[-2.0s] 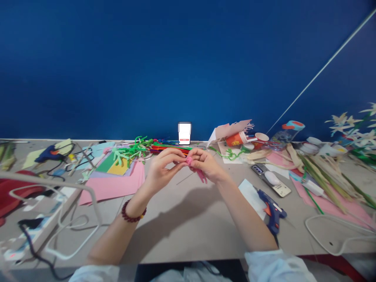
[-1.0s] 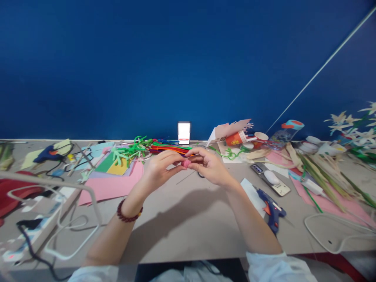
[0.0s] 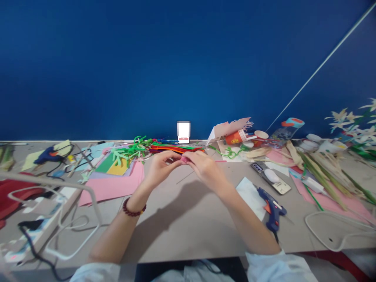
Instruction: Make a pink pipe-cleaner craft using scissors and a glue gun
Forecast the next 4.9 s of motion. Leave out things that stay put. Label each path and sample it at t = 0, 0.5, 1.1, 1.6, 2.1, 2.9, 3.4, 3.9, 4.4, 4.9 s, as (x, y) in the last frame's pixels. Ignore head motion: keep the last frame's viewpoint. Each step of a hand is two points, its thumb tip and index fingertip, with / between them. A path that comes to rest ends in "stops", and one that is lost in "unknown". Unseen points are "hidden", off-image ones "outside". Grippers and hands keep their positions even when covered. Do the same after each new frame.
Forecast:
right hand: (188, 162)/(182, 161) (185, 159)/(180, 157) (184, 162)/(178, 158) (183, 163)/(177, 160) (184, 164)/(182, 161) (185, 167)/(184, 164) (185, 162)/(184, 159) (187, 159)/(181, 156) (187, 159)/(180, 154) (187, 159)/(186, 149)

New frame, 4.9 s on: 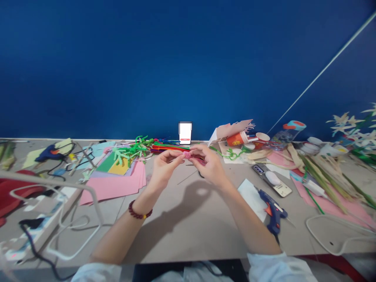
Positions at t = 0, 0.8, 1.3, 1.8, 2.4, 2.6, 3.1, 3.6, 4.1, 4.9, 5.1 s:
right hand: (190, 160)/(189, 150) (193, 157)/(186, 156) (192, 158)/(187, 157) (192, 157)/(187, 158) (189, 159)/(185, 155) (188, 158)/(186, 155) (187, 160)/(186, 156) (191, 157)/(189, 155) (192, 158)/(186, 157) (191, 161)/(183, 161) (191, 160)/(185, 158)

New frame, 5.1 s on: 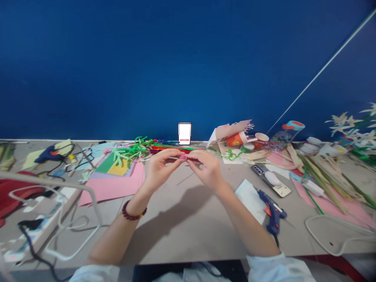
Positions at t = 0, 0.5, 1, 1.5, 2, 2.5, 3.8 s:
pink pipe-cleaner craft: (183, 157) (188, 159) (186, 157) (183, 159) (191, 163) (188, 161) (186, 158)
left hand: (184, 160)/(185, 155) (185, 163)/(189, 158) (184, 159)/(186, 155) (184, 160)/(184, 156) (189, 164)/(191, 161) (186, 164)/(189, 160) (185, 161)/(184, 151)

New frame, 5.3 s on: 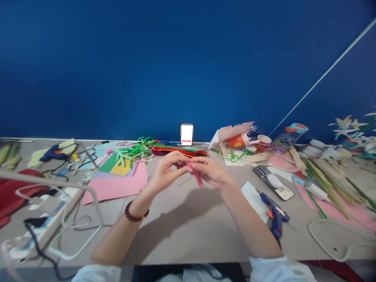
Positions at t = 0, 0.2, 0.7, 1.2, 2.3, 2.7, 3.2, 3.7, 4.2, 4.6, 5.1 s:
pink pipe-cleaner craft: (193, 170) (194, 167) (191, 167) (189, 168) (183, 164) (182, 164) (184, 162) (187, 159) (187, 164) stops
left hand: (192, 169)/(193, 162) (193, 167)/(192, 159) (191, 163)/(191, 156) (190, 161)/(190, 156) (188, 158)/(187, 154) (188, 158)/(186, 154) (189, 159)/(188, 155) (189, 160)/(188, 156) (192, 166)/(192, 162) stops
right hand: (191, 166)/(190, 166) (193, 161)/(191, 162) (192, 156)/(189, 157) (193, 155)/(190, 156) (190, 157)/(191, 158) (189, 159)/(189, 159) (192, 156)/(192, 156) (191, 156)/(189, 157) (195, 163)/(189, 163) (195, 162)/(188, 164) (203, 154)/(196, 154)

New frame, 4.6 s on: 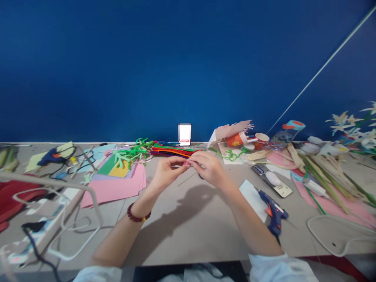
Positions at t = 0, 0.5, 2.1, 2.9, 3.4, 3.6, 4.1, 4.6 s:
pink pipe-cleaner craft: (186, 164) (185, 163) (175, 191) (177, 189) (178, 184) stops
blue glue gun with orange trigger: (274, 211) (274, 211) (281, 216) (243, 200) (214, 179) (209, 182) stops
left hand: (191, 165)/(190, 162) (190, 164)/(188, 160) (180, 186)/(179, 183) (183, 182)/(182, 179) stops
right hand: (192, 162)/(186, 164) (200, 154)/(193, 154) (273, 218)/(279, 228) (235, 202)/(231, 201) (213, 182)/(206, 189) (204, 185)/(200, 191) stops

